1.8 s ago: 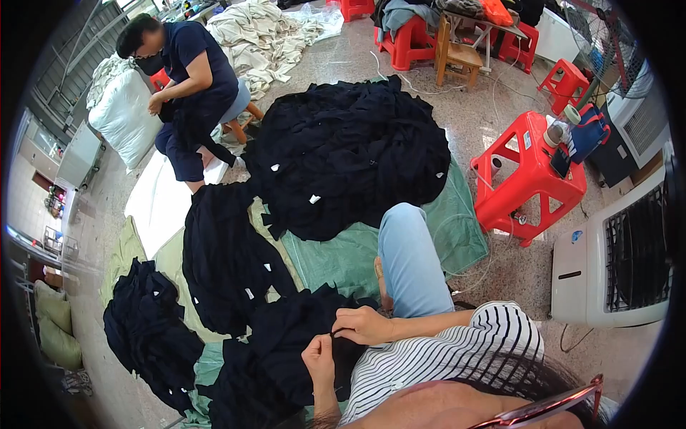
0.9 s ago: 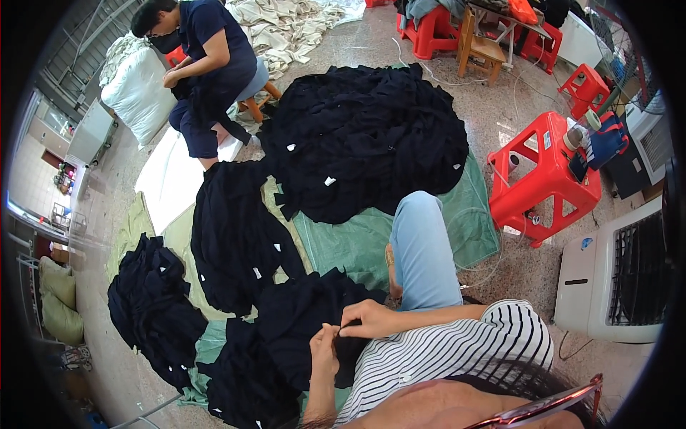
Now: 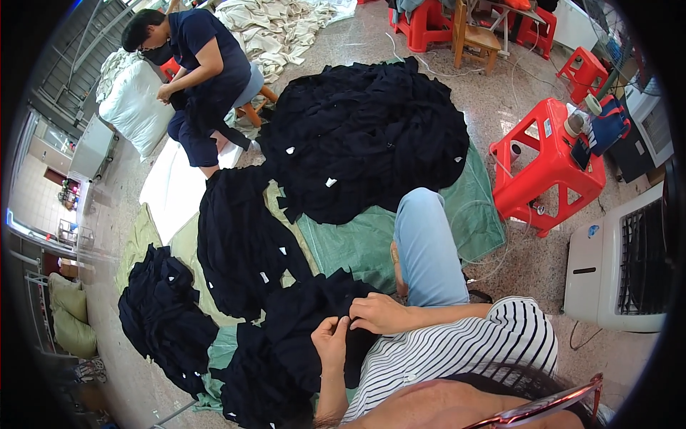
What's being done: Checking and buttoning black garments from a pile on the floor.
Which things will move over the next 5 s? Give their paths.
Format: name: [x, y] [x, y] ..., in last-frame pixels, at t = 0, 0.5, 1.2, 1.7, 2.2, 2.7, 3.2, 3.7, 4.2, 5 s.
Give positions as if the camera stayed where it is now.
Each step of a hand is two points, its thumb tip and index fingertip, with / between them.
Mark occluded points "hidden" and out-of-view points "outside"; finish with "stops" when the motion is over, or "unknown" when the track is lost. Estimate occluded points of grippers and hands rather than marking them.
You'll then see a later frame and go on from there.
black garment: [311, 313] [308, 313] [308, 316] [310, 316] [308, 314] [304, 312] [307, 312] [309, 312] [311, 322] [315, 330]
left hand: [346, 318]/[346, 320] [343, 323]/[345, 324] [343, 330]/[344, 331] [349, 333]/[347, 331] [341, 326]/[342, 328] [332, 311]/[335, 317] [335, 314]/[338, 319] [343, 320]/[343, 324] [351, 325]/[343, 334] [356, 327]/[358, 336]
right hand: [355, 329]/[355, 320] [352, 327]/[350, 321] [354, 332]/[351, 328] [353, 330]/[351, 324] [347, 327]/[350, 328] [349, 347]/[347, 340] [351, 322]/[348, 318] [356, 330]/[351, 323] [362, 326]/[358, 322] [359, 321]/[357, 320]

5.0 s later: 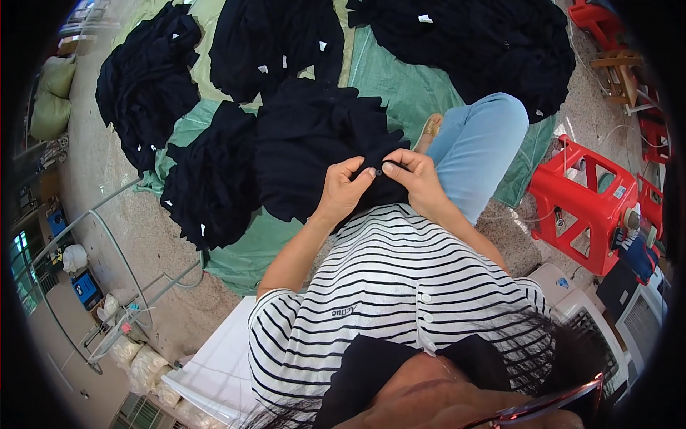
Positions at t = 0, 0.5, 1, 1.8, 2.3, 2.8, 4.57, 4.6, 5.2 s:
black garment: [327, 145] [377, 173] [215, 61] hidden hidden hidden hidden hidden hidden
black garment: hidden hidden [325, 165] [345, 147] [449, 133] [348, 155] [340, 137] stops
left hand: [375, 170]/[369, 181] [395, 211]/[364, 126] [118, 70]/[123, 39] [326, 143]/[309, 125] [333, 205]/[332, 196] [257, 144]/[251, 141] [376, 154]/[375, 162] [374, 151]/[373, 160] [379, 166]/[377, 171]
right hand: [384, 167]/[382, 164] [443, 210]/[447, 195] [505, 109]/[503, 98] [400, 135]/[388, 128] [555, 130]/[561, 133] [418, 105]/[422, 96] [393, 176]/[392, 167] [390, 181]/[389, 173] [392, 173]/[392, 165]

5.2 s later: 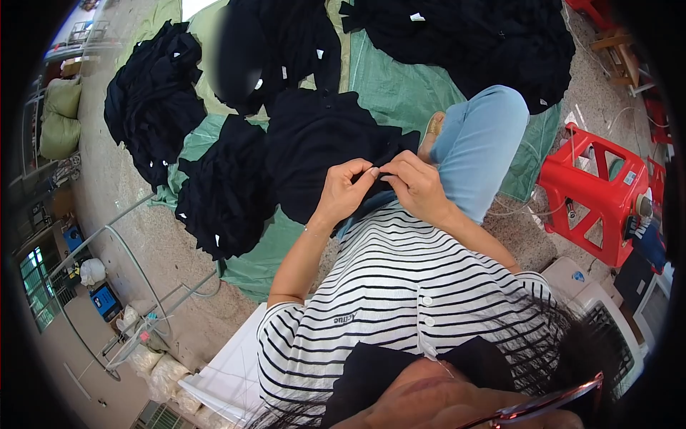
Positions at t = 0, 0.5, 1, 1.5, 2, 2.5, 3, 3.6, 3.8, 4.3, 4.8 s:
left hand: [376, 170]/[376, 176] [379, 179]/[376, 176] [375, 177]/[377, 178] [368, 166]/[370, 175] [378, 159]/[383, 176] [378, 192]/[378, 200] [381, 165]/[371, 154] [395, 162]/[395, 167] [377, 145]/[378, 148] [376, 142]/[374, 144] [373, 158]/[373, 159]
right hand: [389, 176]/[388, 169] [390, 175]/[388, 169] [386, 176]/[386, 171] [378, 179]/[379, 177] [377, 198]/[379, 194] [370, 214]/[376, 207] [404, 140]/[407, 163] [398, 141]/[392, 135] [388, 146]/[386, 122] [385, 184]/[389, 174] [393, 175]/[394, 166]

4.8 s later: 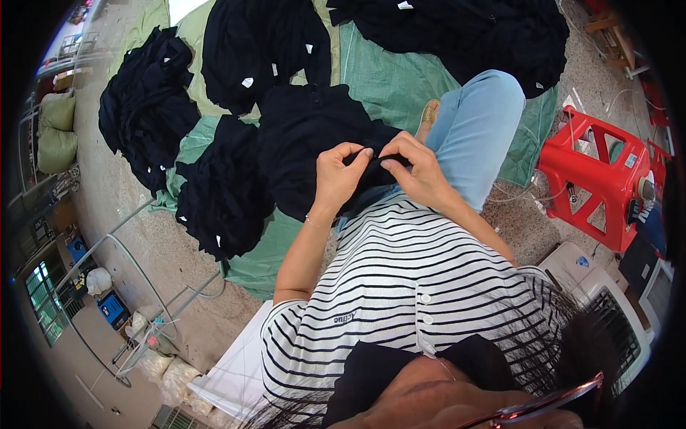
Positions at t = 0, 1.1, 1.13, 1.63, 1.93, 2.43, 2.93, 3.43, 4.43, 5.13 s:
black garment: [322, 142] [320, 146] [319, 147] [320, 148] [321, 148] [321, 149] [322, 145] [322, 145] [336, 140] [325, 141]
left hand: [366, 150]/[366, 151] [374, 164]/[375, 170] [374, 164]/[376, 171] [376, 175]/[377, 174] [374, 175]/[374, 174] [368, 163]/[372, 173] [379, 155]/[378, 167] [385, 167]/[383, 158] [387, 153]/[385, 142] [384, 143]/[386, 149]
right hand: [387, 166]/[386, 157] [384, 171]/[384, 164] [384, 171]/[384, 165] [383, 170]/[385, 164] [383, 169]/[385, 166] [377, 167]/[384, 171] [364, 202]/[371, 196] [385, 147]/[393, 168] [412, 124]/[408, 149] [383, 132]/[386, 133]

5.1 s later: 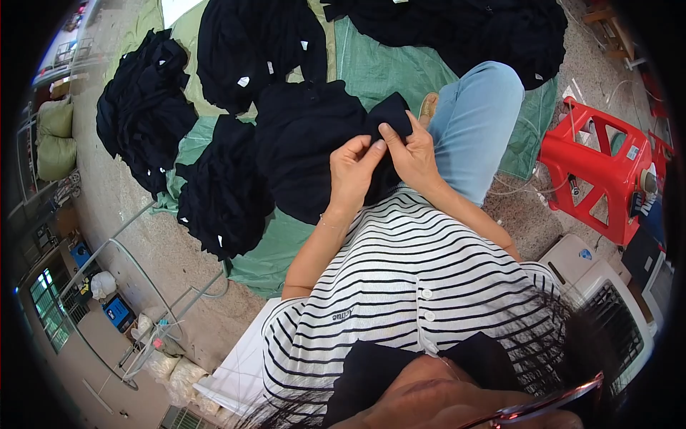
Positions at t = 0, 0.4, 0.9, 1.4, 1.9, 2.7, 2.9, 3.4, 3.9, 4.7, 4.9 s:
black garment: [322, 139] [345, 135] [356, 139] [315, 141] [318, 142] [319, 143] [317, 144] [489, 209] [44, 129] hidden hidden
black garment: hidden hidden hidden hidden hidden hidden hidden [305, 143] [305, 143] [315, 126] [317, 141]
left hand: [381, 139]/[383, 145] [317, 111]/[320, 125] [342, 119]/[345, 123] [371, 150]/[370, 154] [371, 160]/[370, 165] [371, 166]/[374, 166] [369, 160]/[371, 162] [368, 235]/[373, 205] [59, 126]/[49, 146] [328, 149]/[309, 128] [320, 175]/[320, 157]
right hand: [380, 128]/[383, 128] [374, 165]/[373, 157] [378, 165]/[378, 159] [383, 166]/[385, 156] [385, 168]/[383, 157] [381, 164]/[383, 165] [376, 160]/[378, 150] [577, 141]/[595, 97] [410, 137]/[398, 113] [347, 137]/[350, 129] [351, 183]/[355, 174]

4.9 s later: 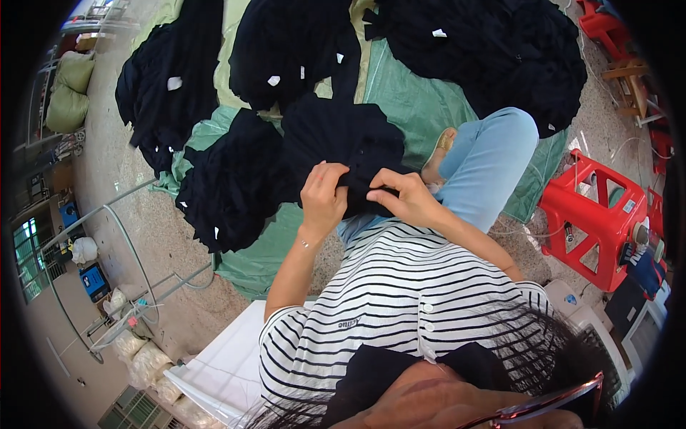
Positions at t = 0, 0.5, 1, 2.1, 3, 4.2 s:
black garment: [348, 152] [348, 155] [390, 186] [355, 144] [352, 153] [353, 156]
left hand: [342, 186]/[348, 168] [340, 170]/[338, 158] [362, 203]/[357, 197] [387, 164]/[385, 168] [393, 186]/[395, 186] [391, 187]/[393, 192]
right hand: [372, 198]/[377, 190] [372, 135]/[366, 123] [448, 172]/[452, 161] [403, 179]/[405, 170] [403, 186]/[403, 179] [402, 196]/[403, 187]

